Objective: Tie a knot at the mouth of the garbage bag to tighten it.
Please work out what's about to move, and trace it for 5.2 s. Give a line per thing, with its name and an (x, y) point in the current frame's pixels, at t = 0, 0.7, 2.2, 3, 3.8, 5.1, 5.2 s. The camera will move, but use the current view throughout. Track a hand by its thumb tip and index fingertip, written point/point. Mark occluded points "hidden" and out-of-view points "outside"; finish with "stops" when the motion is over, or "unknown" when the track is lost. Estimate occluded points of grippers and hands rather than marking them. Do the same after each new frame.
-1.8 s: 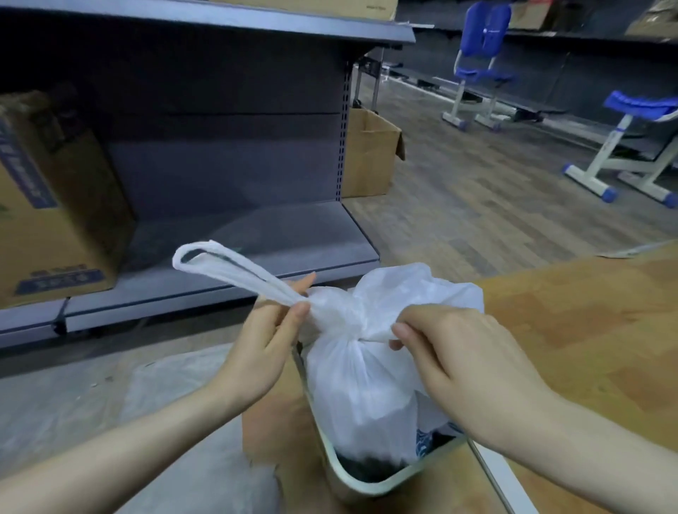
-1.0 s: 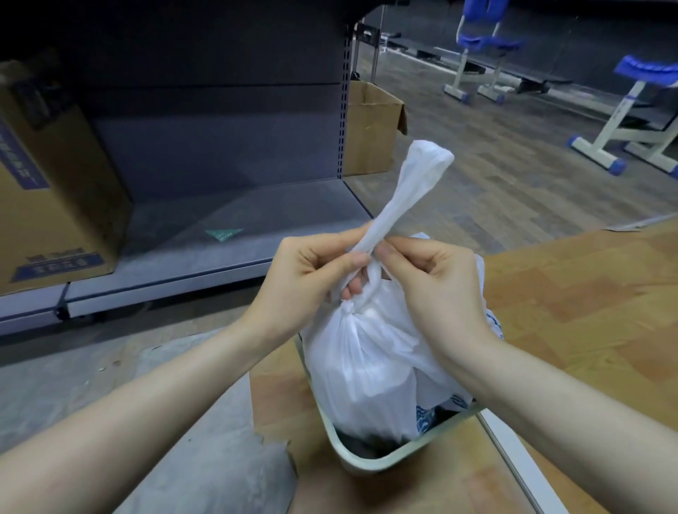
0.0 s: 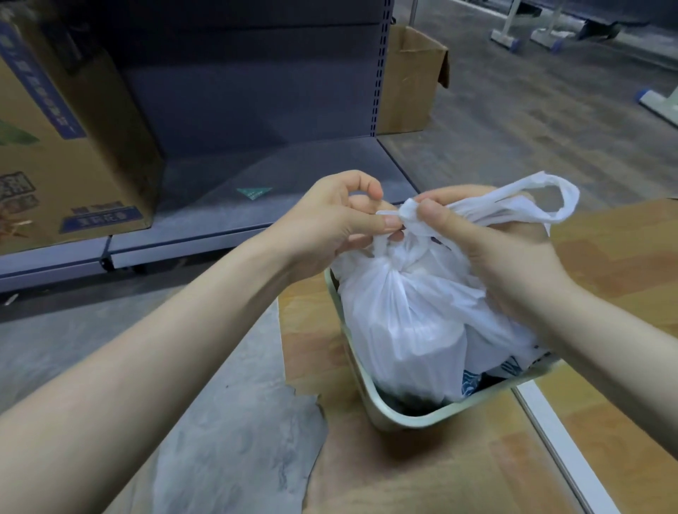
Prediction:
left hand: (398, 228)/(382, 200) (407, 206)/(420, 203) (371, 225)/(380, 221) (372, 232)/(372, 235) (363, 216)/(358, 240) (350, 230)/(357, 246) (338, 229)/(356, 251)
right hand: (416, 207)/(415, 211) (419, 221)/(426, 233) (447, 268)/(431, 266) (460, 278)/(463, 292) (483, 307)/(462, 291) (419, 274)/(455, 290) (432, 269)/(464, 295)

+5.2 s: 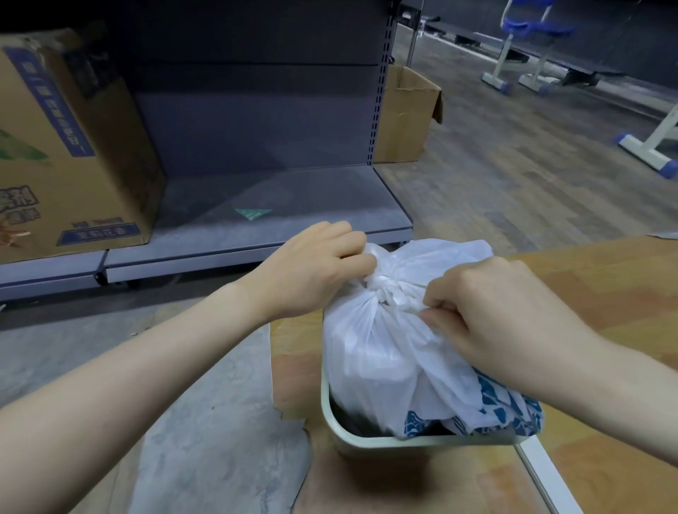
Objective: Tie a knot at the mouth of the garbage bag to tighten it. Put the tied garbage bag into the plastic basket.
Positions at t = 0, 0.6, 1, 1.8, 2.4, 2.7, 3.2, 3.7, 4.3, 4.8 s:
filled white garbage bag with blue print: (413, 341) (413, 342) (414, 345) (401, 299) (391, 267) (391, 265) (408, 223) outside hidden hidden
left hand: (332, 257)/(349, 277) (345, 260)/(347, 254) (353, 433)/(355, 421) (355, 365)/(356, 385) (361, 342)/(362, 342) (354, 341)/(359, 345) (364, 335)/(362, 338) (294, 360)/(301, 307) unknown
right hand: (420, 299)/(448, 324) (389, 269)/(381, 248) (386, 299)/(340, 273) (399, 241)/(351, 226) (378, 216)/(375, 216) (380, 203)/(368, 203) (398, 102)/(389, 101) outside unknown

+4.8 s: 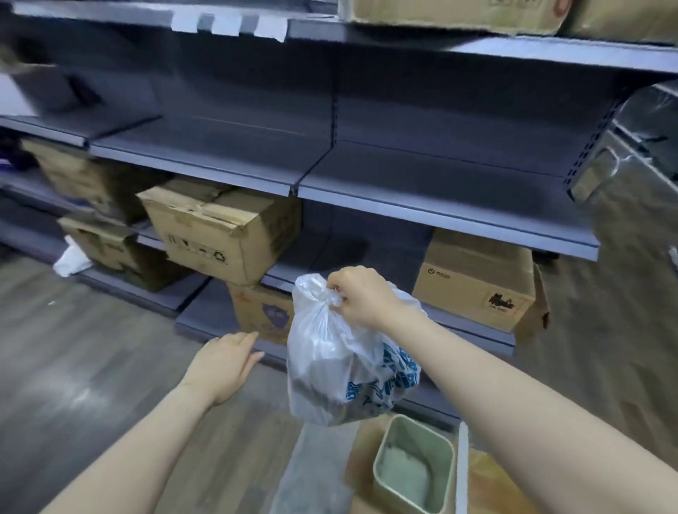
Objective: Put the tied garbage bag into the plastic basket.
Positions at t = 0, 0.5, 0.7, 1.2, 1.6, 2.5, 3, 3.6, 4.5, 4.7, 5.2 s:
filled white garbage bag with blue print: (347, 355) (238, 333) (202, 314) (134, 264) (62, 260) outside outside outside outside outside outside
left hand: (263, 347)/(260, 323) (125, 326)/(119, 309) (77, 316)/(69, 309) outside outside outside outside outside outside outside outside
right hand: (334, 300)/(334, 294) (196, 269)/(196, 265) (152, 252)/(152, 248) (75, 207)/(72, 210) outside outside outside outside outside outside outside

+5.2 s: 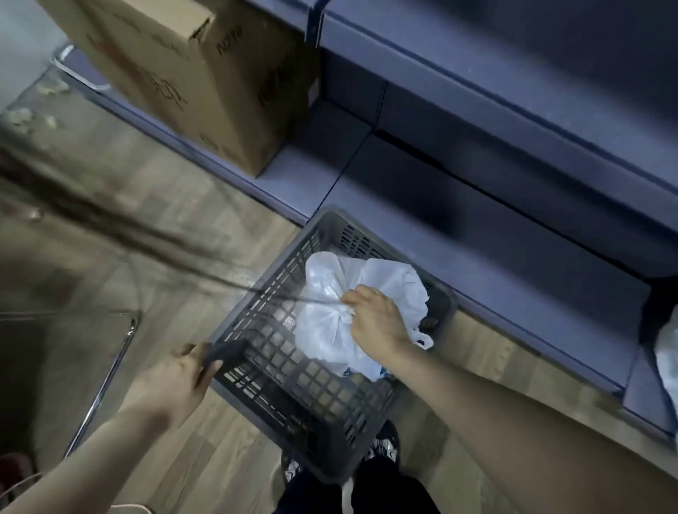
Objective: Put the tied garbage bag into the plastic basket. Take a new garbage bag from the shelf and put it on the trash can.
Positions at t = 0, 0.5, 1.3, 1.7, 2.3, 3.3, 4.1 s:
left hand: (218, 352)/(212, 338) (238, 357)/(235, 345) (287, 342)/(279, 323) (358, 317)/(341, 292) outside outside outside
right hand: (364, 314)/(344, 299) (389, 301)/(379, 293) (410, 297)/(422, 270) (505, 296)/(515, 264) outside outside outside

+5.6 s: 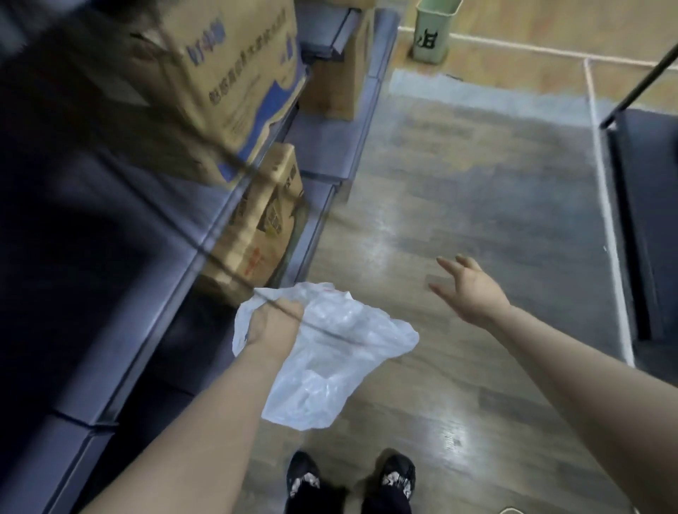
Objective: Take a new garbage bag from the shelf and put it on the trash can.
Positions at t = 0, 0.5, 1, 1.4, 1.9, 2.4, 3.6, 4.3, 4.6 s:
empty white plastic bag: hidden hidden (505, 229) (557, 99) (582, 15) outside outside outside outside
right hand: (429, 282)/(441, 257) (614, 269)/(621, 235) (657, 154)/(675, 132) (662, 48)/(671, 39) outside outside outside outside outside

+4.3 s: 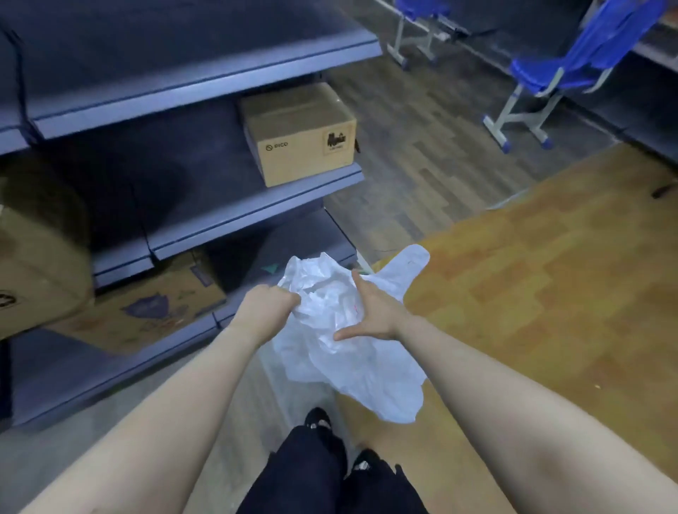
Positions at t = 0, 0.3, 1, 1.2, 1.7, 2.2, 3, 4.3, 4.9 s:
empty white plastic bag: (347, 334) (309, 312) (262, 296) (271, 281) (275, 257) (284, 262) (241, 290) (280, 323) (282, 225)
left hand: (276, 305)/(285, 311) (222, 298)/(238, 303) (202, 296)/(213, 300) (220, 290)/(196, 268) (242, 245)/(228, 284) (235, 266)/(224, 259) (162, 253)/(148, 270) (142, 350)/(130, 368) (178, 256)/(187, 215)
right hand: (331, 338)/(356, 271) (281, 320)/(299, 255) (278, 275)/(266, 280) (275, 275)/(260, 276) (304, 300)/(280, 288) (301, 281)/(269, 259) (298, 270)/(304, 250) (352, 238)/(351, 233) (361, 166)/(338, 157)

